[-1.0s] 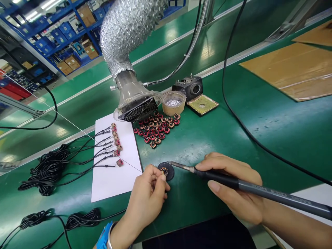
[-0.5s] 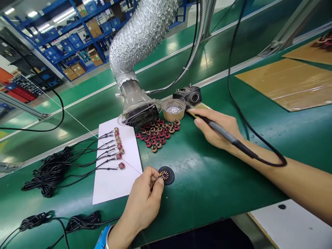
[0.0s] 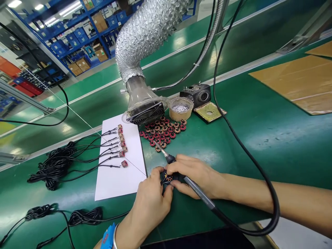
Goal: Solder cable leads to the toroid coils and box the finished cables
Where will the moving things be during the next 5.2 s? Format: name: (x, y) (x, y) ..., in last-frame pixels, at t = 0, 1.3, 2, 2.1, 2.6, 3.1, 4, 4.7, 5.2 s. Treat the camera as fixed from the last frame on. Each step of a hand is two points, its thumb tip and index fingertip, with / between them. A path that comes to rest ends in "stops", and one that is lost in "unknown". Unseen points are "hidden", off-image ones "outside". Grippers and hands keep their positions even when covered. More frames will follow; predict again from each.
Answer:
soldering iron: (193, 185) (206, 174) (205, 183) (204, 181) (201, 180) (203, 181) (201, 180) (205, 181) (206, 182)
copper-wound toroid coil: (168, 178) (176, 179) (182, 178) (183, 177) (187, 177) (186, 176) (182, 183) (185, 180) (187, 179)
thin silver solder wire: (86, 122) (83, 113) (88, 104) stops
left hand: (168, 185)/(166, 172) (166, 182)/(171, 181) (169, 187)/(174, 186) stops
right hand: (176, 179)/(170, 177) (179, 176)/(173, 163) (178, 180)/(170, 172) (178, 181)/(170, 171) (180, 183)/(168, 169) (181, 183)/(169, 171) (184, 194)/(168, 175) (178, 186)/(169, 172) (184, 187)/(171, 173)

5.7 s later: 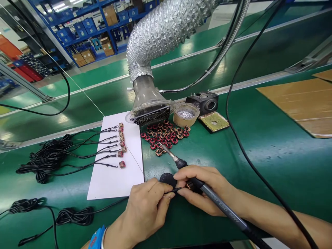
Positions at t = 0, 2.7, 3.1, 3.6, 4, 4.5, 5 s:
soldering iron: (213, 197) (176, 191) (122, 192) (125, 182) (138, 190) (208, 173) (224, 182)
bundled black cable: (76, 216) (28, 178) (51, 168) (46, 177) (36, 180) (33, 180) (33, 180)
copper-wound toroid coil: (190, 185) (150, 167) (140, 168) (128, 170) (120, 171) (121, 169) (121, 167)
thin silver solder wire: (91, 100) hidden hidden (12, 138) (27, 128) (110, 102) (106, 100)
left hand: (170, 193)/(173, 190) outside (21, 188)/(23, 178) (22, 190)/(28, 186) (26, 194)/(32, 188) (151, 167)/(149, 159) (163, 166)/(158, 161)
right hand: (184, 189)/(175, 179) (148, 179)/(147, 173) (113, 179)/(107, 183) (117, 171)/(110, 173) (127, 177)/(116, 181) (188, 154)/(179, 152) (197, 161)/(187, 160)

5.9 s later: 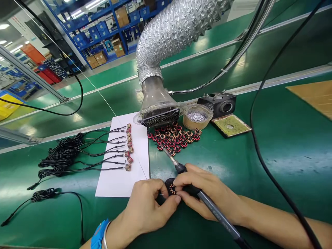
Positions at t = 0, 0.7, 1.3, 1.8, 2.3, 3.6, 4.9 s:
soldering iron: (207, 201) (207, 196) (206, 194) (200, 203) (212, 204) (201, 204) (208, 199)
thin silver solder wire: (104, 99) (98, 101) (102, 99) (107, 96) (106, 95) (105, 96) (111, 97)
left hand: (176, 198)/(169, 199) (175, 185)/(166, 193) (171, 182)/(163, 193) (165, 187)/(169, 189) (165, 190)/(169, 187) (168, 195)/(170, 186) (136, 180)/(139, 178)
right hand: (183, 189)/(178, 190) (184, 186)/(178, 184) (187, 186)/(178, 182) (184, 188)/(173, 191) (190, 187)/(179, 188) (181, 187)/(172, 186) (190, 184)/(178, 181)

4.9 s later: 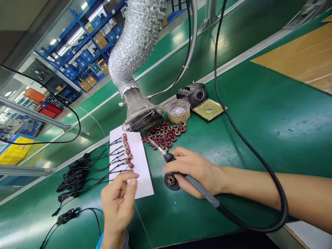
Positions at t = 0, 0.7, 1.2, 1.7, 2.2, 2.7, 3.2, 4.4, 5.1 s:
soldering iron: (193, 182) (189, 197) (185, 211) (187, 184) (186, 181) (183, 186) (183, 192) (179, 194) (184, 196)
bundled black cable: (67, 216) (55, 234) (70, 248) outside (79, 236) (78, 238) (79, 237) (78, 233) (84, 227)
thin silver solder wire: (96, 121) (85, 126) (78, 130) (83, 129) (82, 124) (86, 125) (84, 123) (86, 133) (87, 133)
left hand: (132, 182)/(135, 180) outside/(107, 240) (137, 207)/(139, 207) (153, 179)/(159, 184) (156, 178)/(162, 187) (160, 184)/(165, 191) (152, 178)/(158, 177) (164, 187)/(169, 191) (164, 180)/(162, 190)

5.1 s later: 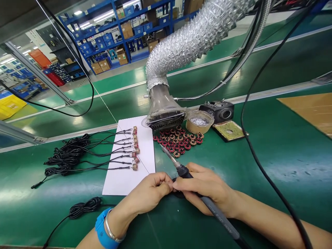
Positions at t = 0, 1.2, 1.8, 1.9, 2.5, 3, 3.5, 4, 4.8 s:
soldering iron: (210, 205) (263, 210) (259, 212) (259, 217) (264, 238) (257, 225) (204, 210) (202, 205) (283, 245)
bundled black cable: (85, 207) (90, 207) (91, 206) (91, 205) (91, 205) (91, 206) (91, 206) (92, 205) (93, 208)
left hand: (177, 182)/(171, 192) (170, 181)/(171, 187) (170, 181)/(172, 188) (170, 181)/(172, 188) (170, 182)/(172, 188) (171, 182)/(172, 189) (176, 184)/(176, 193) (176, 183)/(174, 191) (174, 187)/(173, 196)
right hand: (185, 185)/(173, 187) (220, 195)/(213, 191) (216, 198)/(209, 193) (217, 203)/(209, 195) (219, 215)/(205, 203) (215, 197)/(206, 181) (185, 187)/(172, 184) (185, 187)/(173, 179) (227, 210)/(215, 191)

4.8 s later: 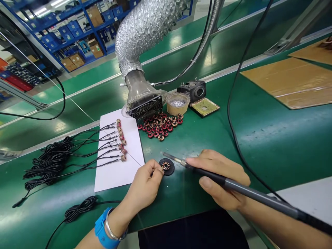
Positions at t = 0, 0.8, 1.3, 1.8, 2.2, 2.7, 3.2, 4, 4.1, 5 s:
soldering iron: (240, 188) (242, 186) (244, 194) (249, 193) (243, 184) (189, 173) (190, 181) (193, 183) (207, 180) (245, 167)
bundled black cable: (80, 209) (83, 207) (84, 206) (85, 205) (84, 206) (85, 203) (85, 204) (89, 203) (90, 205) (94, 203)
thin silver solder wire: (83, 111) (86, 114) (86, 116) (87, 116) (87, 115) (87, 115) (86, 115) (88, 114) (88, 114) (94, 115)
left hand: (160, 169)/(161, 177) (161, 169)/(161, 177) (162, 168)/(161, 177) (162, 169)/(163, 177) (161, 165)/(163, 176) (163, 165)/(164, 177) (163, 166)/(162, 177) (169, 165)/(166, 174) (169, 163)/(165, 171) (169, 160)/(166, 168)
right hand: (201, 175)/(189, 161) (205, 181)/(192, 175) (207, 188)/(192, 181) (210, 184)/(196, 172) (201, 168)/(194, 152) (171, 163)/(164, 163) (173, 167)/(163, 168) (178, 170)/(167, 171) (186, 165)/(174, 162) (204, 164)/(199, 162)

